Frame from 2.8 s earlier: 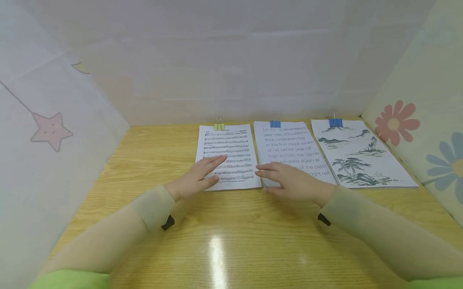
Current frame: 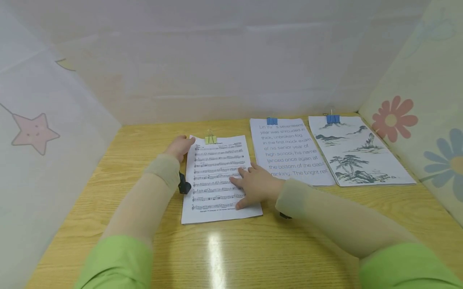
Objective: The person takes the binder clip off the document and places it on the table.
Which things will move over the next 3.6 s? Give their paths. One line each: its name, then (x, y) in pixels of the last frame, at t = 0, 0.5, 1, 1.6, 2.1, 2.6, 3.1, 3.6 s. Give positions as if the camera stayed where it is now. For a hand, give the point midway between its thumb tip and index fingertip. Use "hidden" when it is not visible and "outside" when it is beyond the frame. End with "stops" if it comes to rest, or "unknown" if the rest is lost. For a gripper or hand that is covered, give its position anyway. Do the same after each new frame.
sheet music stack: (221, 177) (221, 178) (221, 178) (221, 174) (221, 172) (222, 174) (234, 172) (242, 170)
yellow binder clip: (211, 139) (211, 139) (211, 139) (210, 131) (209, 127) (209, 127) (222, 120) (230, 117)
left hand: (192, 137) (201, 136) (201, 136) (201, 127) (198, 124) (197, 124) (209, 117) (217, 113)
right hand: (236, 194) (236, 194) (236, 195) (235, 180) (239, 152) (241, 140) (244, 119) (243, 97)

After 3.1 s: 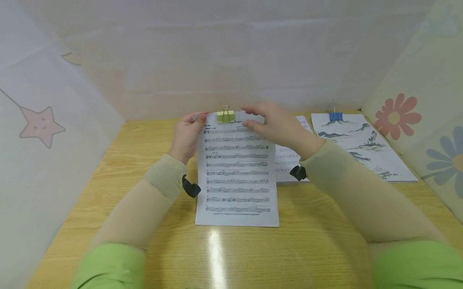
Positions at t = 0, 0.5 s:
right hand: (247, 116) (247, 93)

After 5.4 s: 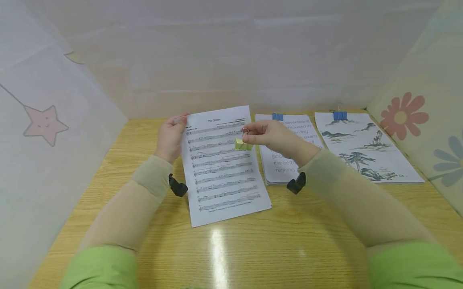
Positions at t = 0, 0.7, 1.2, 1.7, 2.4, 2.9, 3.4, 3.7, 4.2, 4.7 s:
sheet music stack: (224, 165) (206, 167) (191, 167) (177, 168) (170, 170) (171, 174) (171, 173) (170, 172) (169, 170) (160, 162)
yellow binder clip: (243, 144) (244, 157) (237, 161) (225, 166) (215, 169) stops
left hand: (192, 115) (174, 120) (158, 122) (142, 126) (142, 128) (138, 132) (149, 134) (193, 170) (193, 200) (176, 192)
right hand: (247, 134) (245, 148) (237, 151) (226, 157) (214, 162) (214, 161) (218, 160) (223, 160) (230, 176) (237, 193)

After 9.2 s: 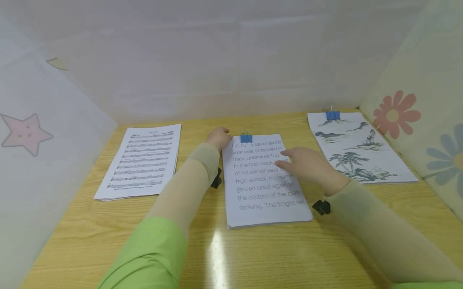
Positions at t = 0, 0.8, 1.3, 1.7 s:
blue binder clip: (246, 139) (254, 129) (250, 128) (244, 126)
left hand: (235, 133) (242, 127) (238, 126) (232, 124)
right hand: (283, 159) (285, 142) (269, 123) (255, 111)

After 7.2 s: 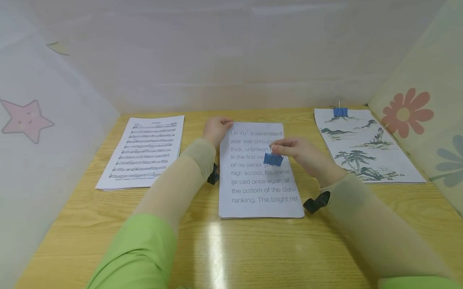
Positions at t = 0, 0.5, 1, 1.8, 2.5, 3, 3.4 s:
yellow binder clip: hidden hidden hidden (208, 167) (191, 163) (186, 157) (186, 157)
printed text document stack: (259, 168) (259, 172) (258, 171) (253, 164) (232, 152) (226, 146) (225, 146)
blue binder clip: (273, 160) (273, 166) (283, 165) (295, 165) (279, 162) (272, 165) (270, 167)
left hand: (238, 121) (233, 125) (258, 156) (267, 202) (244, 184) (235, 176) (238, 175)
right hand: (276, 148) (275, 154) (286, 153) (300, 152) (282, 149) (273, 155) (271, 156)

